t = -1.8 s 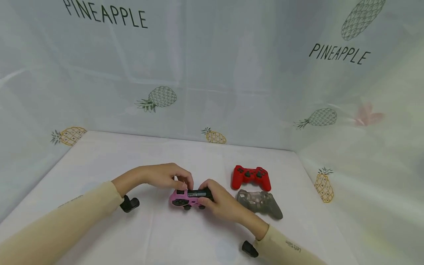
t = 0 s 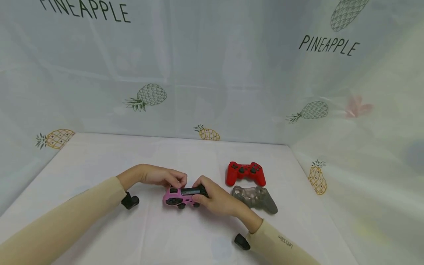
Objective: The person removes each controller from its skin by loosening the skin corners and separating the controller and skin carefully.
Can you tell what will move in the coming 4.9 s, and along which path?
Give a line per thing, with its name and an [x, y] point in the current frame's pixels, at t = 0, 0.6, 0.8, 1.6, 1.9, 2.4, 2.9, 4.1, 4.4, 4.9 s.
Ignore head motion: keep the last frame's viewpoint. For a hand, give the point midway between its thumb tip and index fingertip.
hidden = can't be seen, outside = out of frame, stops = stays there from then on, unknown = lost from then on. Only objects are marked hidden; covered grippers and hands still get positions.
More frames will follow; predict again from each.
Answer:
left hand: [179, 190] [179, 189] [179, 190] [177, 192] [174, 189] [168, 187] [164, 189] [175, 193] [174, 195] [175, 200]

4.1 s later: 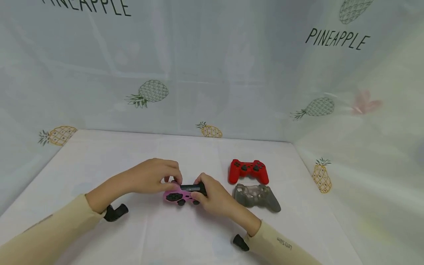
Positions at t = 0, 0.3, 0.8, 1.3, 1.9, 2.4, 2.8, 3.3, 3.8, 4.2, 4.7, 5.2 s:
black game controller: [188, 189] [189, 190] [190, 194] [189, 191] [188, 186] [187, 186] [187, 185] [188, 182] [190, 180] [191, 177] [192, 175] [192, 172]
pink silicone controller skin: [184, 195] [185, 196] [185, 200] [186, 198] [186, 193] [185, 194] [186, 194] [186, 191] [189, 189] [190, 186] [191, 184] [192, 180]
left hand: [177, 191] [176, 194] [176, 198] [174, 195] [168, 193] [165, 193] [161, 197] [164, 190] [166, 188] [167, 183] [169, 179] [179, 177]
right hand: [193, 193] [194, 194] [193, 201] [193, 197] [194, 195] [193, 194] [194, 193] [193, 188] [203, 183] [207, 184] [207, 185] [208, 176]

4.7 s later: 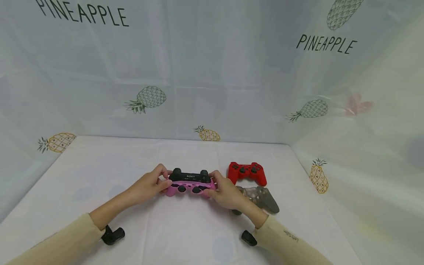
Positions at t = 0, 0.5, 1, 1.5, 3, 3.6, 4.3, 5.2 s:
left hand: [167, 182] [178, 180] [181, 178] [187, 178] stops
right hand: [205, 187] [206, 178] [203, 185] [205, 183] [208, 189] [202, 184] [197, 184] [199, 189]

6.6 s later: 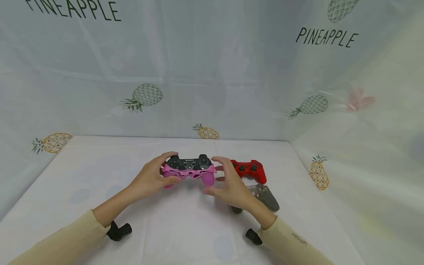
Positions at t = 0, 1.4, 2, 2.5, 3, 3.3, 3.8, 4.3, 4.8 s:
black game controller: [189, 164] [184, 160] [183, 159] [180, 172] [176, 179] [174, 179] stops
pink silicone controller skin: [189, 174] [186, 169] [183, 169] [180, 179] [175, 187] stops
left hand: [179, 169] [164, 176] [162, 179] [158, 193] [154, 200] stops
right hand: [207, 177] [208, 175] [204, 177] [202, 190] [196, 197] stops

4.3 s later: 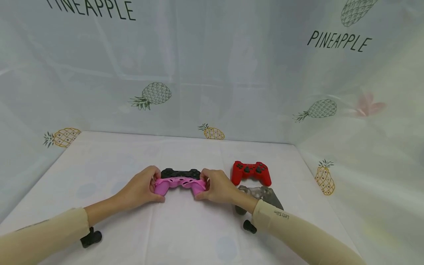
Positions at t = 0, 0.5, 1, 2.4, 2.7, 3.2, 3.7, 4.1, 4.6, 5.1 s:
black game controller: [181, 174] [181, 175] [181, 175] [177, 166] stops
pink silicone controller skin: [180, 182] [181, 183] [180, 183] [177, 174] stops
left hand: [160, 194] [160, 197] [160, 196] [158, 185] [158, 184] [158, 184] [158, 185] [159, 183] stops
right hand: [199, 194] [199, 195] [199, 194] [194, 183] [194, 182] [194, 183] [194, 182] [194, 182] [196, 182] [197, 180]

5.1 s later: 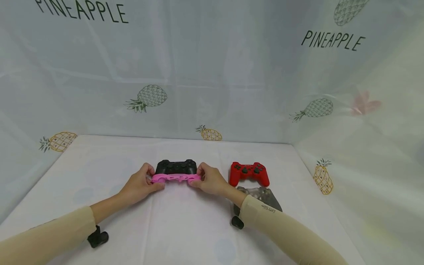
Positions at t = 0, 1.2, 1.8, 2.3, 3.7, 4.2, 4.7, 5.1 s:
pink silicone controller skin: [176, 177] [176, 178] [174, 178] [175, 177] [175, 181] [175, 186] [176, 193] [177, 194]
left hand: [157, 183] [157, 185] [157, 183] [157, 183] [157, 186] [155, 191] [157, 197] [157, 199]
right hand: [194, 182] [193, 184] [192, 183] [192, 184] [191, 185] [192, 189] [193, 196] [192, 200]

